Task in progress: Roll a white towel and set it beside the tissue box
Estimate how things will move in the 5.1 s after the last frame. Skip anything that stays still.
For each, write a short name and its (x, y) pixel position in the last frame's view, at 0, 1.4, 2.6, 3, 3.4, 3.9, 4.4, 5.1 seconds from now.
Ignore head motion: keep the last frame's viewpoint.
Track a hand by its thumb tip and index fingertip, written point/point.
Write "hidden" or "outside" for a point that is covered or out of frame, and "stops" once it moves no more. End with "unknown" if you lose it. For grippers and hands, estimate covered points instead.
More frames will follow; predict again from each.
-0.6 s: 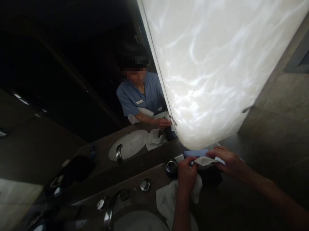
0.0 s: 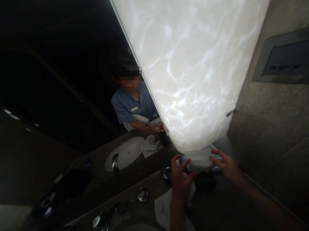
loose white tissue: (191, 192) outside hidden outside outside outside outside outside
folded white tissue: (199, 160) (196, 167) stops
left hand: (193, 169)/(189, 161) outside unknown
right hand: (210, 154)/(208, 153) outside unknown

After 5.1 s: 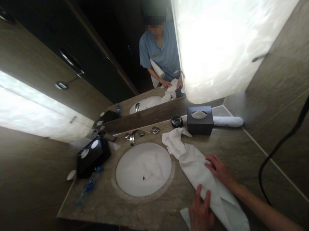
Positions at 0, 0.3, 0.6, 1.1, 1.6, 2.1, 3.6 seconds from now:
white hand towel: (210, 185) (203, 178) (201, 176) (205, 176) (201, 164) (197, 154) (228, 120)
loose white tissue: (186, 216) (210, 219) (184, 203) (181, 207) (178, 191) (176, 174) (220, 163)
left hand: (207, 212)/(210, 194) (199, 188)/(202, 194) (207, 198)/(201, 185) (202, 194)/(203, 187) (201, 183)/(198, 173) (192, 164)/(192, 158) (221, 139)/(225, 139)
right hand: (207, 164)/(204, 162) (218, 180)/(216, 181) (216, 181)/(217, 177) (213, 187)/(213, 187) (209, 181)/(207, 175) (197, 151)/(198, 152) (227, 141)/(224, 128)

